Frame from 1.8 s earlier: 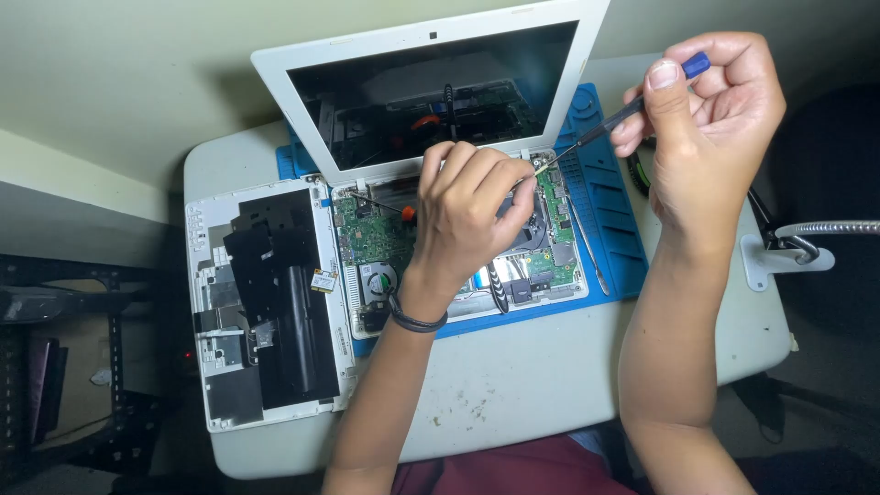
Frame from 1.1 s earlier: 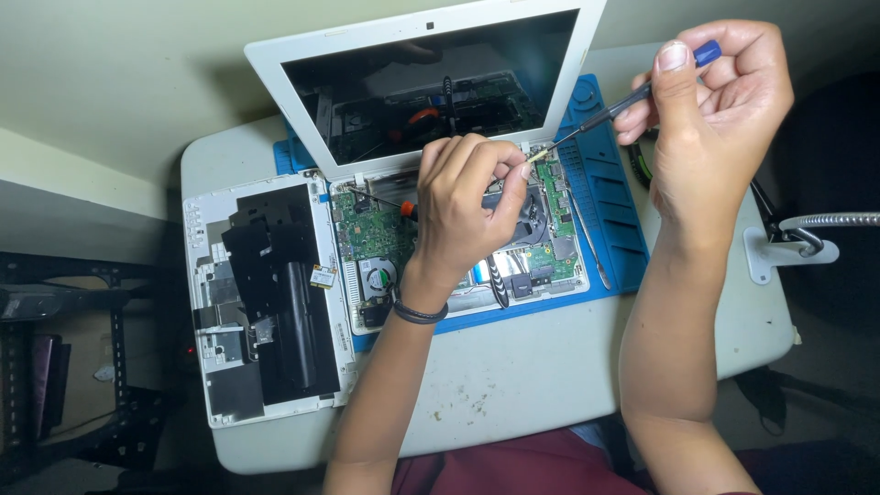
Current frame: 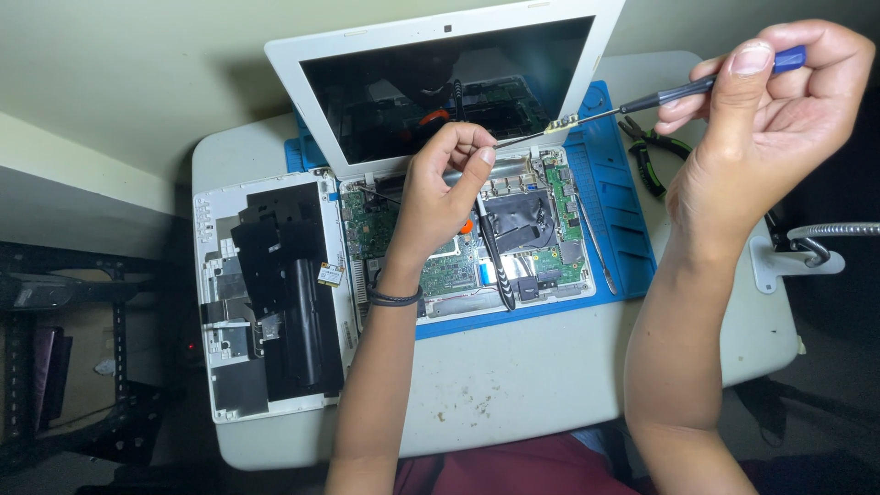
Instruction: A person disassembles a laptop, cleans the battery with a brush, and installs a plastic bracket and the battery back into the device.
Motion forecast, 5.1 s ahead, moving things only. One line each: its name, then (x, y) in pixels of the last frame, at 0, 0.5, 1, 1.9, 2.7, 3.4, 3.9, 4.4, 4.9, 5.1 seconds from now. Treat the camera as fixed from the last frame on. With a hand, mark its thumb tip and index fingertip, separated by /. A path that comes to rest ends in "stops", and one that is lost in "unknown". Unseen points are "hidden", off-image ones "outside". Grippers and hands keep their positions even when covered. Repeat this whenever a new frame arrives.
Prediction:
long black screwdriver with blue cap: (628, 107) (634, 106) (608, 191) (603, 219) (608, 224) (609, 215) (608, 207) (608, 211) (601, 209) (602, 187)
left hand: (488, 153)/(496, 151) (494, 157)/(499, 151) (516, 202)/(527, 194) (533, 216)/(543, 213) (571, 222)/(585, 207) (620, 232)/(610, 219) (606, 217)/(622, 218) (607, 221)/(621, 212) (588, 216)/(613, 196) (538, 247)/(571, 216)
right hand: (755, 37)/(772, 48) (761, 39)/(773, 44) (641, 133)/(642, 133) (619, 167)/(613, 173) (633, 186)/(615, 200) (603, 198)/(613, 198) (599, 169)/(600, 174) (600, 173)/(591, 176) (627, 143)/(612, 151) (657, 93)/(642, 111)

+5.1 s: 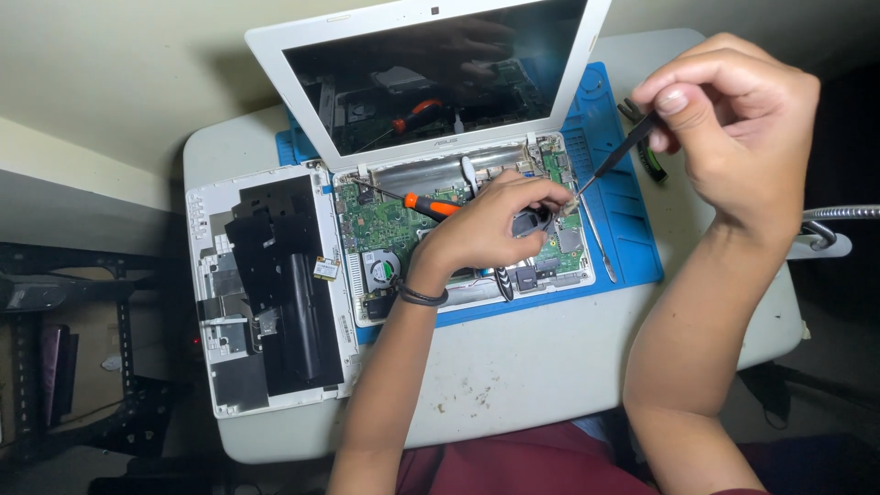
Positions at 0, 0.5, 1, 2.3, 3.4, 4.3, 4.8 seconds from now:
long black screwdriver with blue cap: (601, 172) (618, 156) (619, 155) (633, 144) (621, 158) (626, 155) (612, 160)
left hand: (537, 236)/(570, 203) (538, 225)/(551, 212) (546, 223)/(548, 211) (543, 219)/(547, 189) (559, 221)/(568, 207) (544, 231)/(553, 219) (562, 200)/(556, 196)
right hand: (657, 71)/(641, 91) (709, 42)/(690, 66) (717, 44)/(693, 67) (770, 31)/(737, 51) (734, 40)/(710, 60) (723, 29)/(719, 46) (687, 40)/(686, 52)

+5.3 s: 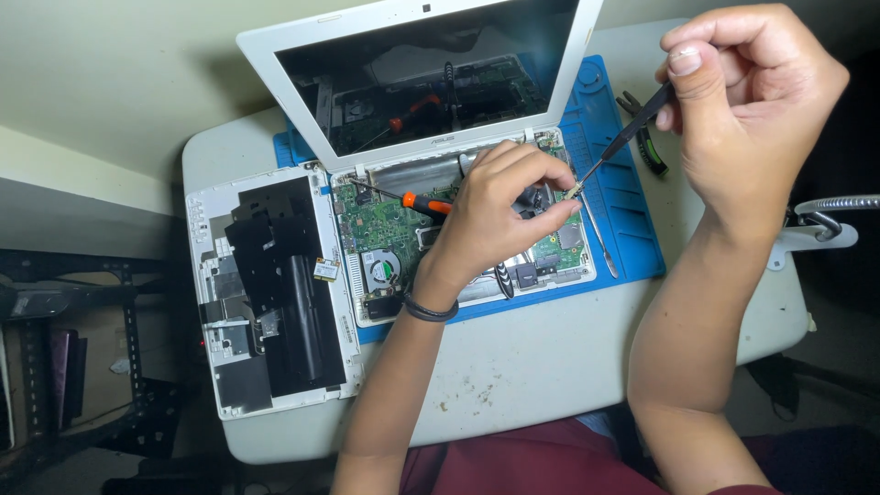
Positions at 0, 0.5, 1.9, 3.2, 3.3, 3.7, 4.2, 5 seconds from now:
long black screwdriver with blue cap: (608, 153) (604, 145) (644, 112) (646, 111) (644, 118) (607, 191) (607, 199) (601, 198)
left hand: (576, 199)/(569, 195) (569, 178)/(568, 186) (510, 182)/(481, 172) (530, 185)/(510, 160) (523, 175)/(506, 152) (579, 211)/(590, 189) (599, 218)/(597, 213) (593, 216)/(592, 216)
right hand: (679, 30)/(678, 44) (684, 21)/(680, 38) (840, 15)/(814, 26) (842, 16)/(807, 20) (826, 16)/(798, 12) (615, 124)/(616, 131) (610, 145)/(610, 152) (617, 158)/(593, 154)

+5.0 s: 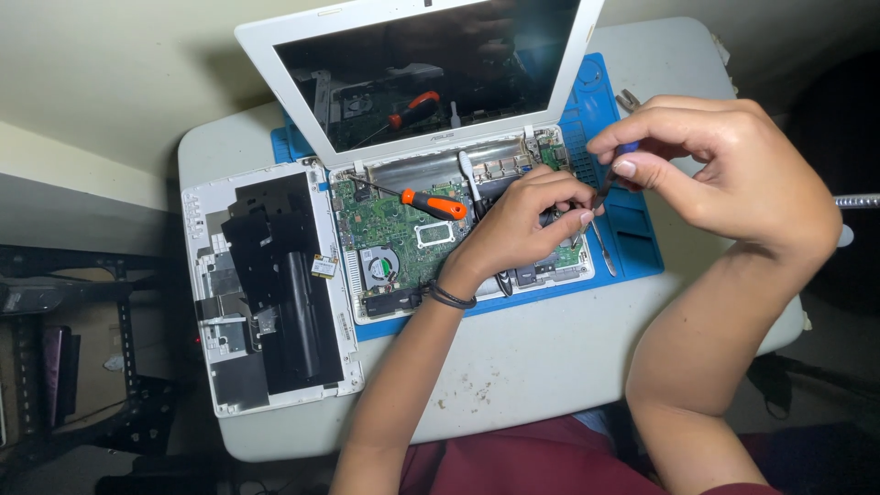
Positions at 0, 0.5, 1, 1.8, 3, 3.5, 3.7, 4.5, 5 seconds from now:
long black screwdriver with blue cap: (601, 197) (608, 204) (603, 206) (619, 158) (631, 139) (629, 139) (626, 165) (607, 203) (605, 203)
left hand: (592, 215)/(591, 214) (599, 215)/(613, 226) (598, 213)/(617, 213) (546, 225)/(553, 220) (550, 206)/(544, 201) (540, 210)/(550, 183) (539, 217)/(554, 171) (597, 226)/(599, 218) (594, 224)/(599, 218)
right hand: (617, 156)/(594, 151) (600, 171)/(599, 156) (613, 159)/(607, 161) (721, 52)/(730, 59) (781, 37)/(771, 46) (776, 42)/(766, 45) (703, 74)/(703, 86) (620, 153)/(618, 153) (611, 164)/(613, 164)

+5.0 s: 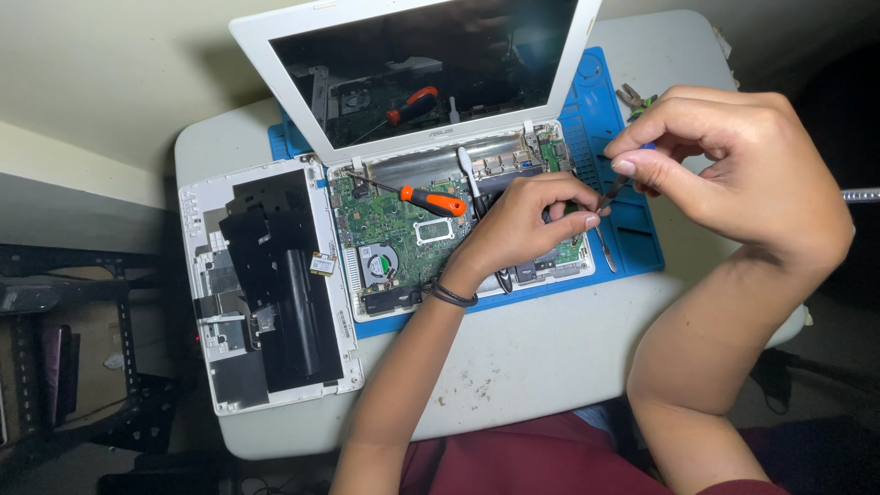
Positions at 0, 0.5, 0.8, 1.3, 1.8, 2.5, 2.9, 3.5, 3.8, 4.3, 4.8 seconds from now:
long black screwdriver with blue cap: (608, 197) (608, 202) (613, 206) (615, 194) (616, 192) (621, 198) (620, 193) (627, 200) (622, 192) (611, 178) (613, 182)
left hand: (596, 219)/(602, 212) (590, 215)/(609, 217) (599, 216)/(613, 222) (600, 207)/(621, 196) (618, 210)/(628, 182) (606, 204)/(622, 205) (619, 217)/(623, 187) (611, 210)/(635, 218) (609, 206)/(623, 194) (599, 196)/(614, 198) (602, 201)/(617, 201)
right hand: (615, 157)/(616, 157) (619, 184)/(632, 170) (618, 185)/(647, 172) (617, 173)/(617, 163) (605, 176)/(632, 174) (609, 169)/(620, 182) (614, 169)/(635, 177) (616, 185)/(620, 175) (609, 177)/(612, 173) (594, 157)/(625, 172) (606, 169)/(629, 177)

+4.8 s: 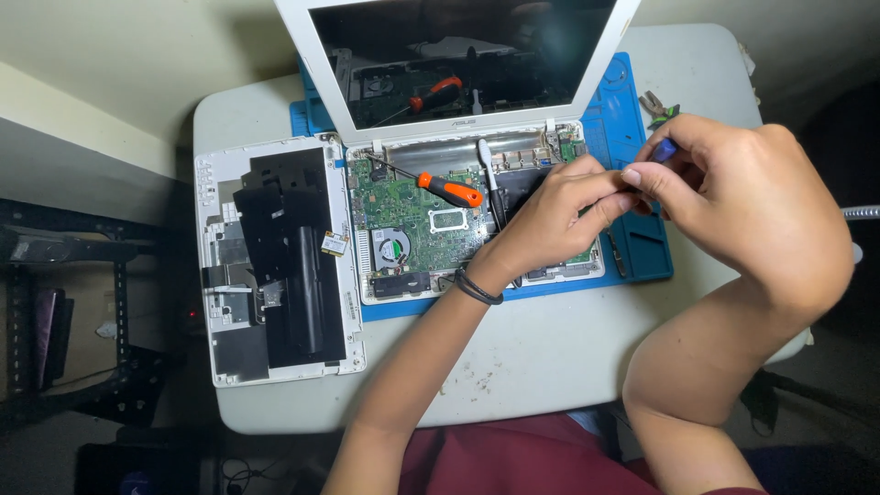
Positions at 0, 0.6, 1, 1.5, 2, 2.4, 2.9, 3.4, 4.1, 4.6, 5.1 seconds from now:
long black screwdriver with blue cap: (639, 183) (493, 138) (450, 177) (439, 189) (429, 200) (432, 197) (438, 195) (419, 195) (439, 182) (447, 192) (445, 193)
small wireless card with white label: (334, 243) (334, 243) (334, 243) (334, 243) (333, 245) (336, 244) (322, 240) (500, 186) (564, 225) (560, 239) (556, 240)
left hand: (627, 201)/(641, 203) (467, 157)/(512, 145) (439, 190)/(444, 187) (434, 191)/(434, 178) (439, 196)/(433, 188) (447, 193)/(449, 179) (453, 196)/(452, 183) (451, 211)/(452, 195) (476, 186)/(483, 177) (509, 206)/(522, 189) (513, 214)/(522, 191)
right hand: (634, 169)/(655, 180) (549, 109)/(561, 108) (486, 171)/(476, 162) (414, 193)/(394, 186) (343, 257)/(342, 239) (337, 248)/(342, 230) (315, 255)/(309, 233) (506, 193)/(491, 167) (565, 222)/(556, 218) (556, 233)/(549, 236) (553, 234)/(557, 243)

